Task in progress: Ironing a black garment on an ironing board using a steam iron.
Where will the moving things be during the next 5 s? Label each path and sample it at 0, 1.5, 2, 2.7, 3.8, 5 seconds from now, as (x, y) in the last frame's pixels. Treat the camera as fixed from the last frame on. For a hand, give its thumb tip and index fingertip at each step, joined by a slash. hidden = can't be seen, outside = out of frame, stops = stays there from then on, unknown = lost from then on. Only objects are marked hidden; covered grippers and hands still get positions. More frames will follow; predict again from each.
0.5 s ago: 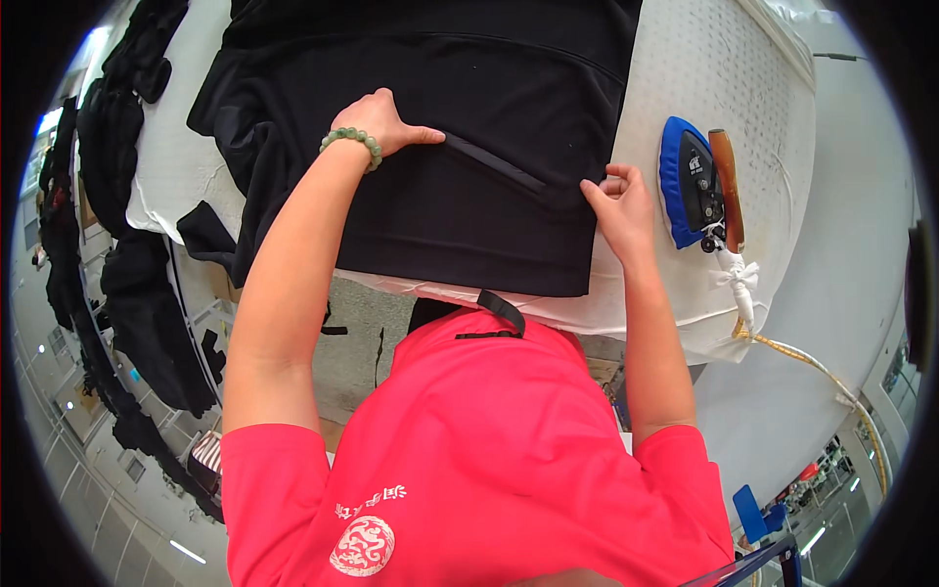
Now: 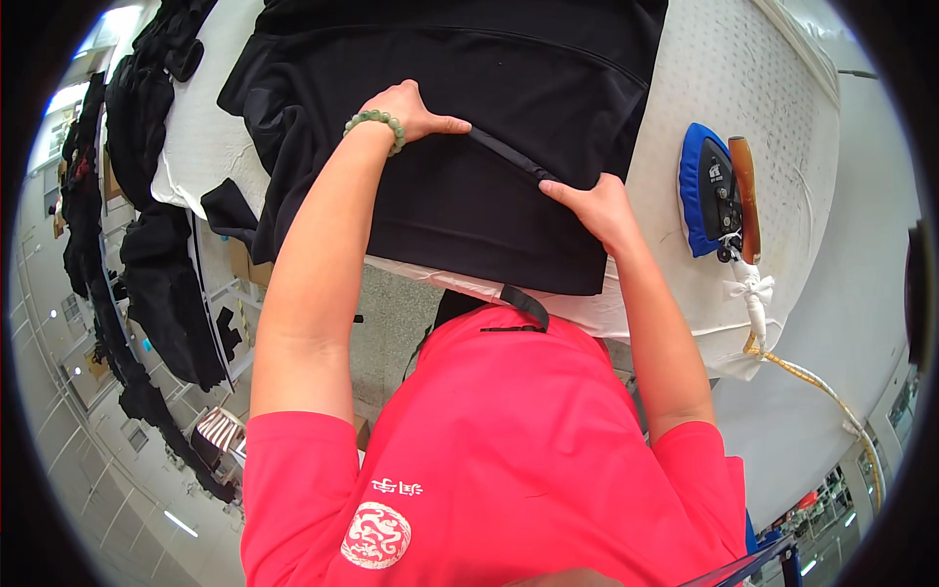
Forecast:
black jacket with zip pocket: (462, 129) (450, 134) (438, 135) (369, 116) (331, 99) (338, 99)
left hand: (463, 130)/(407, 102) (388, 203)/(355, 166) (512, 275)/(541, 232) (245, 188)/(259, 166) (210, 156)/(200, 138) (187, 174)/(191, 165)
right hand: (553, 182)/(563, 179) (603, 243)/(605, 232) (621, 165)/(629, 163) (698, 208)/(692, 206) (611, 274)/(629, 238) (405, 203)/(417, 195)

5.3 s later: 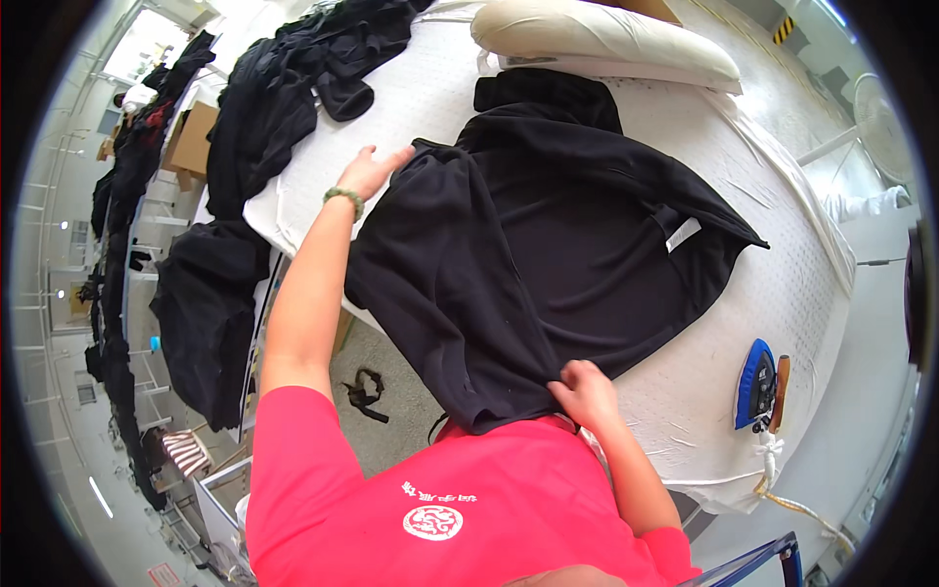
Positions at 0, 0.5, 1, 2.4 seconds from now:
black jacket with zip pocket: (531, 249) (544, 226) (637, 155) (594, 273)
left hand: (396, 151)/(374, 152) (421, 108)/(406, 98) (410, 143)/(402, 119) (407, 270)/(405, 282)
right hand: (555, 385)/(571, 383) (619, 340)/(633, 345) (802, 355)/(809, 341) (700, 412)/(693, 430)

